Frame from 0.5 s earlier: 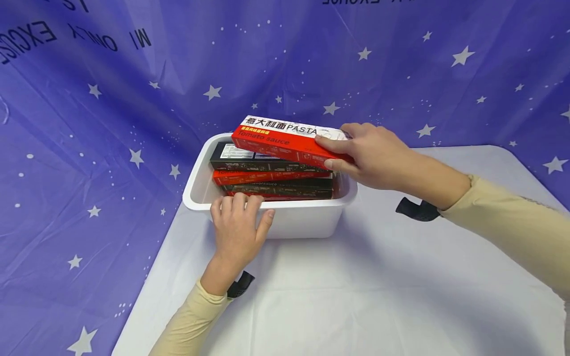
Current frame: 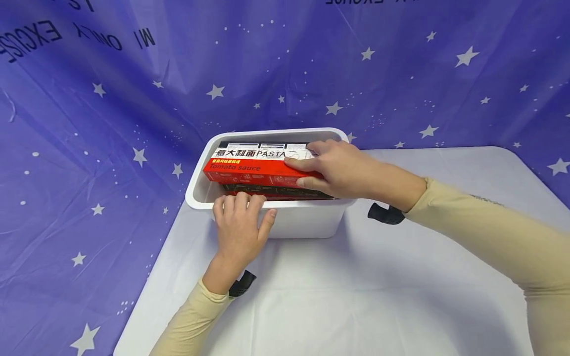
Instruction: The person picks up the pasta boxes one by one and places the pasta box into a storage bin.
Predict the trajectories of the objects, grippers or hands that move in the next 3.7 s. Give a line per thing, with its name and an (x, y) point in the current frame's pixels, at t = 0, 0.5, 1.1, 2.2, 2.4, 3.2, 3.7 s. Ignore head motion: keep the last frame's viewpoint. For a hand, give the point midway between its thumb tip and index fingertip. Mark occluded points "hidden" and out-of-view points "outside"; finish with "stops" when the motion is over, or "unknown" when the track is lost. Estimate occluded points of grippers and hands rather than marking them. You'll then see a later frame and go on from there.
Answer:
red and white pasta box: (265, 165) (267, 183) (272, 188) (272, 191) (273, 193) (277, 199) (277, 199)
right hand: (290, 177) (286, 190) (283, 193) (283, 199) (285, 197) (285, 186) (317, 173)

